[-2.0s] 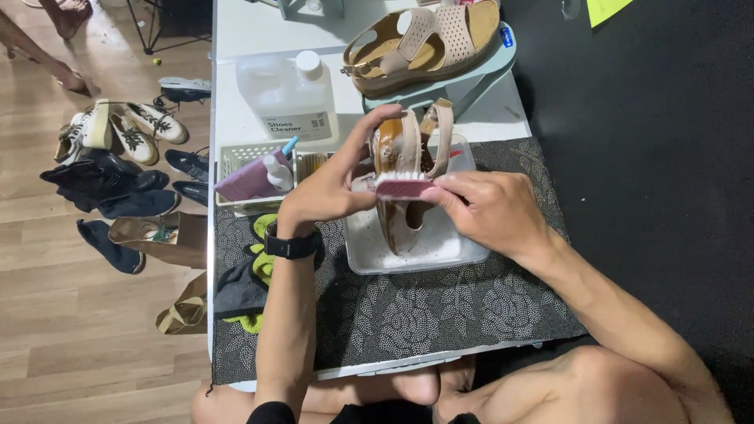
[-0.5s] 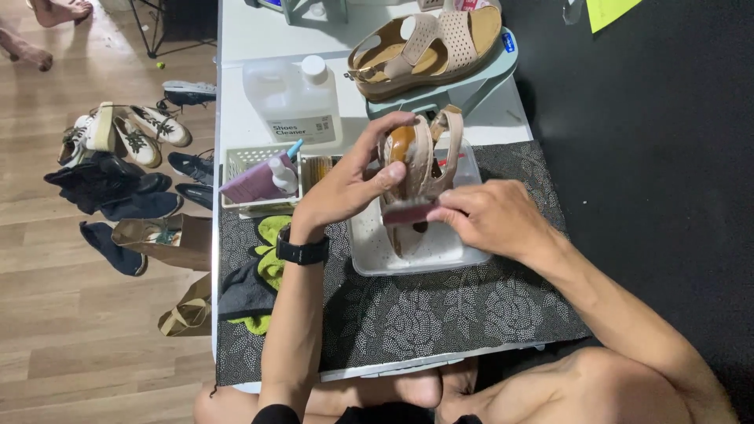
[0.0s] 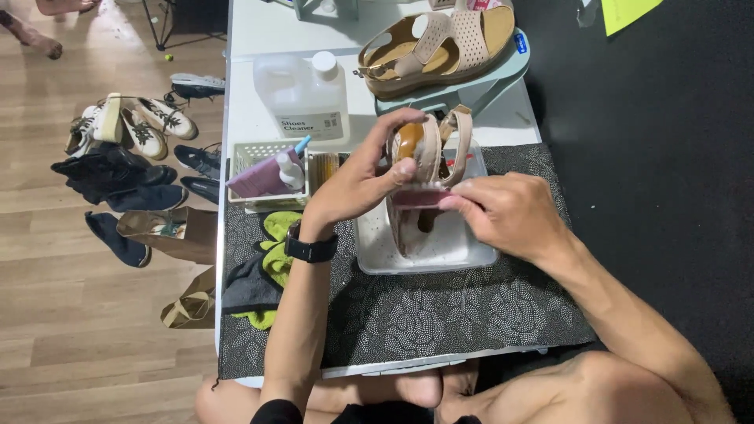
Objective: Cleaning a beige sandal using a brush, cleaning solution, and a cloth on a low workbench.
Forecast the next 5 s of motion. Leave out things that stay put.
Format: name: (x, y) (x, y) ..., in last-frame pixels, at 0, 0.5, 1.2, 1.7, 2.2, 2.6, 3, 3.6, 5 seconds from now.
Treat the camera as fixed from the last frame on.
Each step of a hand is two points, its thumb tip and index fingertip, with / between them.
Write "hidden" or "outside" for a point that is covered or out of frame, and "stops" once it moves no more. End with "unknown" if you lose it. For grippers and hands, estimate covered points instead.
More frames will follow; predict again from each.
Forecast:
beige sandal: (422, 177) (424, 175) (420, 169) (425, 170) (425, 184) (422, 175) (430, 198) (428, 190) (409, 185)
pink scrub brush: (425, 199) (425, 202) (420, 232) (425, 195) (434, 156) (420, 186) (436, 144) (453, 133) (432, 168)
left hand: (416, 162)/(419, 111) (424, 169)/(420, 110) (422, 175)/(411, 104) (376, 168)/(418, 111) (420, 200)/(423, 121) (412, 205)/(411, 127) (417, 236)/(432, 147) (408, 193)/(423, 117) (388, 141)/(405, 112)
right hand: (447, 202)/(453, 205) (446, 204)/(453, 205) (436, 232)/(445, 235) (442, 199)/(449, 204) (464, 150)/(478, 165) (420, 173)/(472, 190) (440, 119)/(488, 160) (475, 112)/(477, 175) (466, 189)/(457, 195)

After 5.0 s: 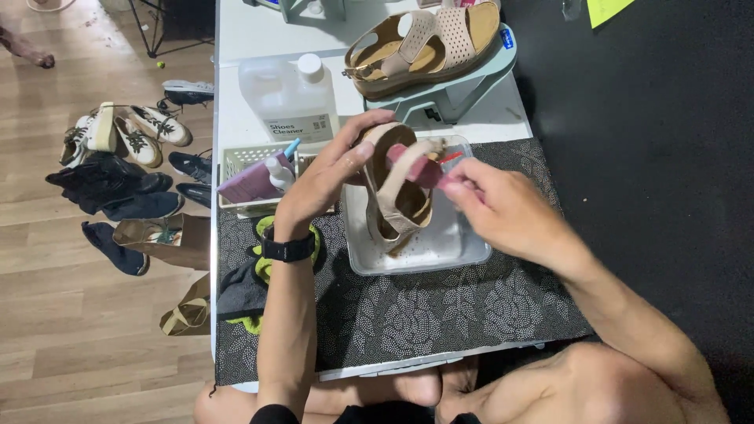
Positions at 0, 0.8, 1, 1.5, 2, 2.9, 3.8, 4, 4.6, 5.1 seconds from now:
beige sandal: (398, 186) (402, 190) (403, 189) (408, 193) (391, 175) (384, 161) (380, 169) (382, 168) (384, 160) (385, 170)
pink scrub brush: (422, 168) (408, 180) (429, 153) (428, 166) (455, 213) (400, 249) (415, 231) (415, 225) (398, 247) (427, 190)
left hand: (376, 142)/(393, 114) (377, 143)/(404, 119) (377, 143)/(402, 122) (384, 139)/(411, 125) (380, 151)/(381, 108) (369, 136)/(361, 91) (363, 141)/(364, 102) (369, 141)/(370, 101) (366, 132)/(365, 91) (372, 143)/(379, 103)
right hand: (456, 188)/(447, 194) (429, 193)/(425, 194) (452, 170)/(439, 179) (457, 177)/(446, 183) (493, 216)/(492, 223) (418, 243)/(419, 248) (459, 215)/(437, 218) (452, 214)/(445, 206) (422, 232)/(410, 240) (456, 182)/(447, 178)

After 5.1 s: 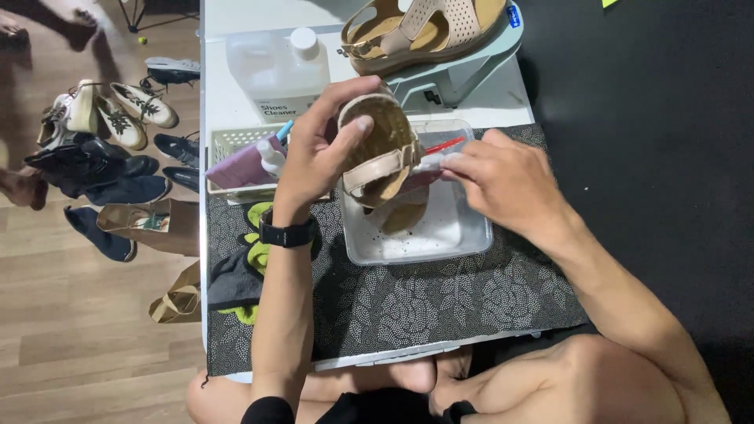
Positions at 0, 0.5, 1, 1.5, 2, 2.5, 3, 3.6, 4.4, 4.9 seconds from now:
beige sandal: (381, 155) (383, 167) (386, 165) (386, 164) (386, 165) (392, 171) (384, 162) (381, 147) (405, 145) (399, 144)
pink scrub brush: (424, 177) (409, 183) (405, 194) (403, 183) (403, 184) (405, 188) (424, 184) (394, 238) (405, 183) (417, 221)
left hand: (367, 127)/(374, 83) (374, 124)/(380, 86) (381, 131)/(389, 99) (380, 127)/(389, 92) (382, 129)/(391, 92) (389, 134)/(400, 99) (380, 129)/(383, 89) (368, 128)/(360, 65) (417, 139)/(397, 80) (399, 127)/(383, 77)
right hand: (455, 168)/(446, 163) (445, 176)/(442, 179) (452, 190)/(448, 195) (455, 171)/(440, 184) (449, 170)/(443, 184) (460, 175)/(450, 189) (461, 178)/(455, 182) (424, 236)/(436, 243) (449, 181)/(442, 183) (448, 211)/(452, 212)

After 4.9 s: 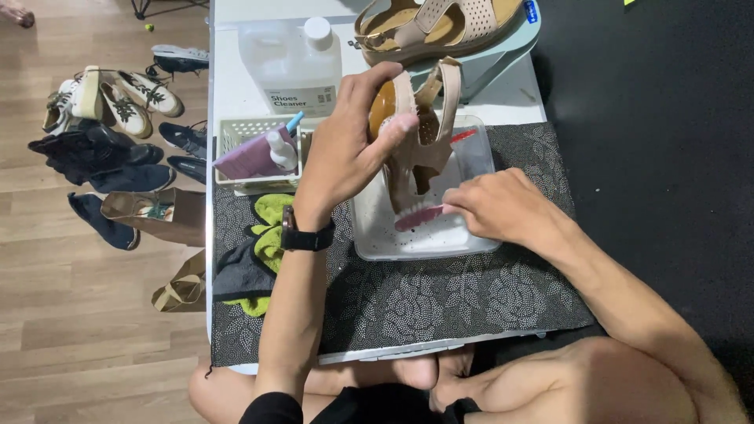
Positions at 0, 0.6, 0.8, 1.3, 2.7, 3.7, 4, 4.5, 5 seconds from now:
beige sandal: (411, 137) (422, 142) (420, 138) (419, 132) (394, 141) (396, 147) (388, 144) (399, 151) (395, 146)
pink scrub brush: (424, 216) (428, 166) (429, 177) (421, 197) (427, 225) (433, 168) (420, 171) (426, 212) (423, 229)
left hand: (412, 119)/(395, 68) (407, 125)/(417, 82) (405, 121)/(415, 82) (397, 111)/(411, 74) (386, 117)/(383, 68) (369, 115)/(401, 83) (397, 143)/(375, 82) (417, 144)/(411, 83) (409, 133)/(401, 80)
right hand: (456, 207)/(459, 208) (484, 158)/(468, 169) (480, 168)/(466, 176) (462, 191)/(452, 194) (447, 216)/(453, 219) (445, 167)/(455, 181) (434, 167)/(437, 174) (446, 200)/(458, 204) (440, 215)/(441, 215)

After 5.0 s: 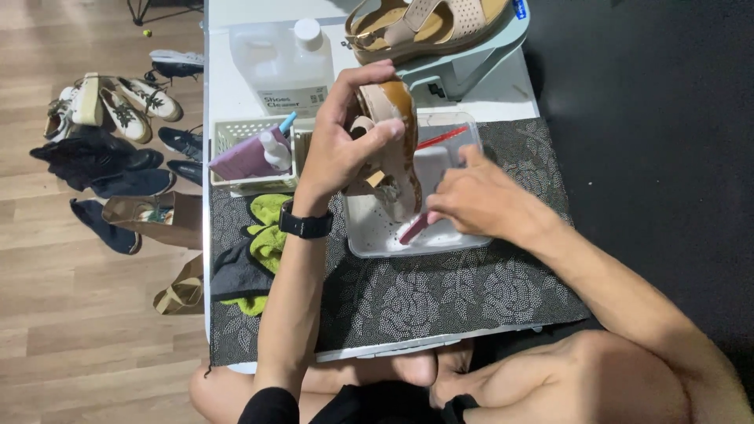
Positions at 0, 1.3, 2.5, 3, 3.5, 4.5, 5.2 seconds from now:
beige sandal: (386, 144) (394, 164) (400, 130) (406, 142) (413, 146) (410, 141) (405, 152)
pink scrub brush: (418, 226) (432, 133) (409, 213) (413, 112) (406, 115) (453, 119) (447, 133)
left hand: (400, 131)/(391, 78) (383, 117)/(413, 91) (358, 101)/(376, 81) (401, 161)/(387, 73) (412, 171)/(401, 76) (407, 166)/(413, 88) (410, 194)/(408, 93)
right hand: (435, 211)/(436, 212) (452, 132)/(454, 150) (436, 205)/(441, 210) (447, 122)/(438, 97) (449, 117)/(442, 111) (482, 126)/(478, 105) (458, 155)/(458, 116)

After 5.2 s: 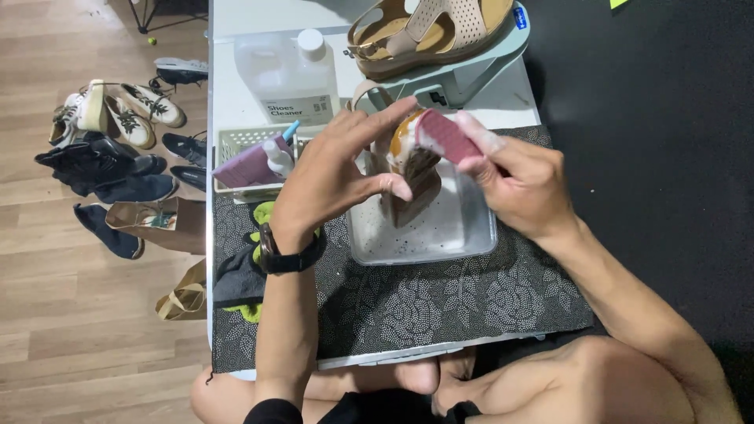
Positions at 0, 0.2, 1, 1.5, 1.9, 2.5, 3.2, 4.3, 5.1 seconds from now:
beige sandal: (406, 159) (401, 160) (398, 163) (396, 163) (405, 160) (403, 153) (405, 154) (408, 145) (393, 127)
pink scrub brush: (449, 140) (455, 153) (445, 143) (445, 157) (421, 164) (407, 183) (408, 200) (416, 201) (399, 236)
left hand: (412, 200)/(410, 101) (410, 189)/(411, 111) (395, 186)/(413, 112) (392, 188)/(399, 106) (392, 193)/(405, 101) (365, 180)/(404, 102) (381, 151)/(418, 111) (419, 171)/(417, 91) (424, 162)/(380, 65)
right hand: (460, 162)/(459, 123) (446, 177)/(452, 125) (441, 166)/(449, 115) (453, 164)/(459, 174) (438, 165)/(422, 140) (430, 183)/(405, 166) (431, 212)/(409, 191) (436, 203)/(422, 205) (406, 240)/(427, 236)

